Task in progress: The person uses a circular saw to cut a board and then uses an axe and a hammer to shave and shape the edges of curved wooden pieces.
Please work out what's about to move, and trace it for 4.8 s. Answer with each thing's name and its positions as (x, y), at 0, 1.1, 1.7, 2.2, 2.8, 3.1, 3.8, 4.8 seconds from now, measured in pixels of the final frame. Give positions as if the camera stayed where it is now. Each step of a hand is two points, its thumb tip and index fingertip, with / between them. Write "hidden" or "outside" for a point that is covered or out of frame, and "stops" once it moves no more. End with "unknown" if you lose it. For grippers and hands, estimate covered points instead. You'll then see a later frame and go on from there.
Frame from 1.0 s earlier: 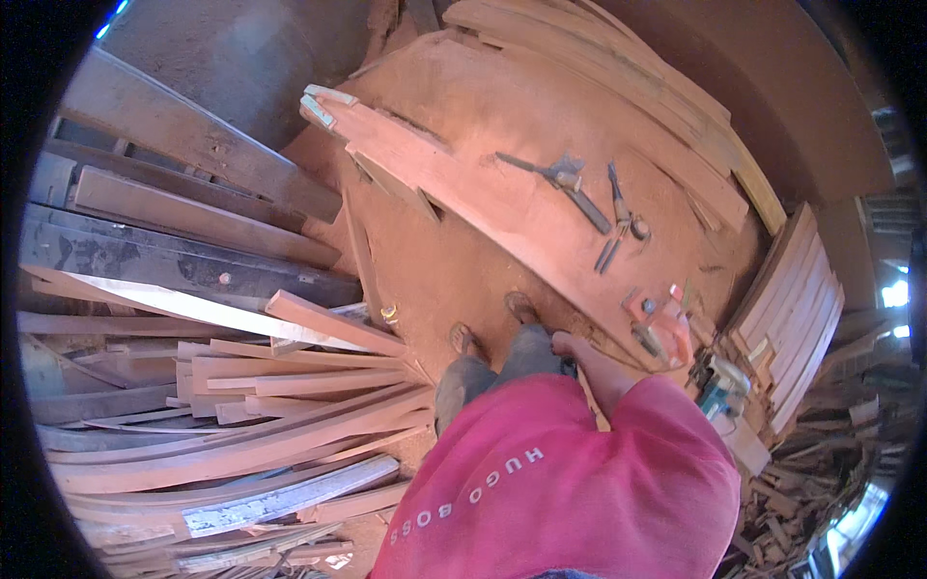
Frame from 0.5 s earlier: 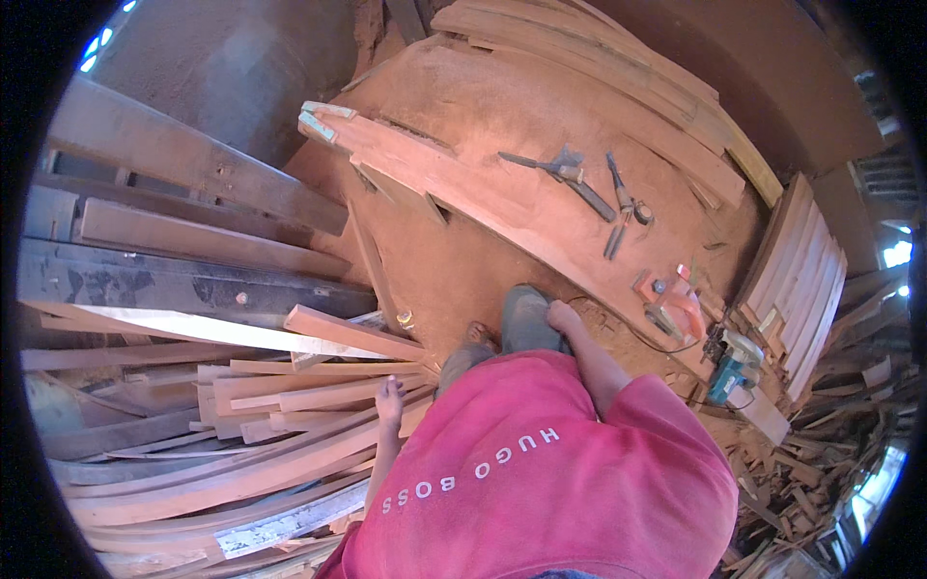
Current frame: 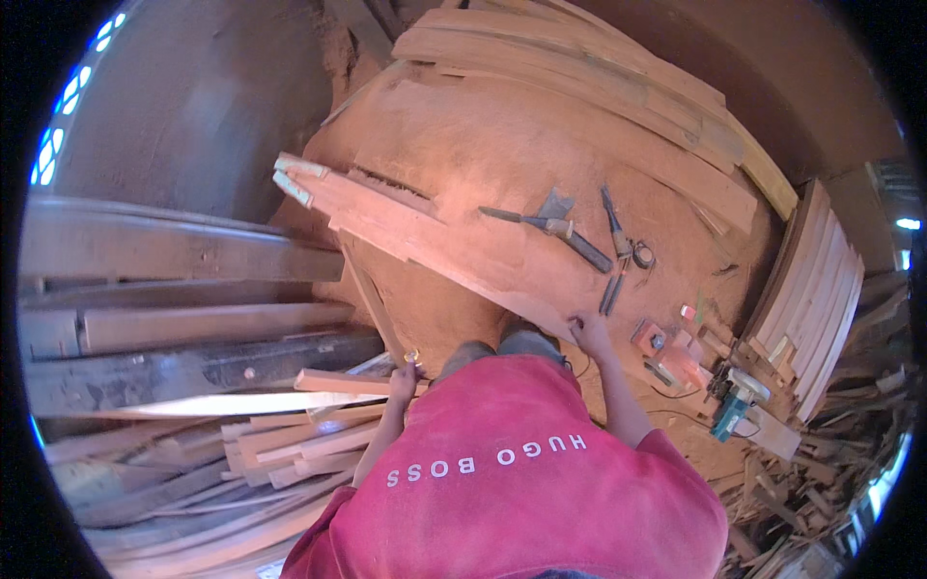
short wooden board with a curved notch: hidden (455, 202) (455, 202) (467, 206) (473, 178) (469, 176) (447, 205) (468, 150)
left hand: (414, 360)/(421, 367) (559, 52)/(549, 45) (560, 41)/(551, 40) (559, 49)/(547, 47) stops
right hand: (571, 327)/(571, 319) (620, 110)/(621, 109) (593, 180)/(601, 182) (587, 167)/(588, 185) (591, 151)/(575, 153) (598, 180)/(594, 183) (551, 209)/(564, 206) (575, 137)/(587, 122)

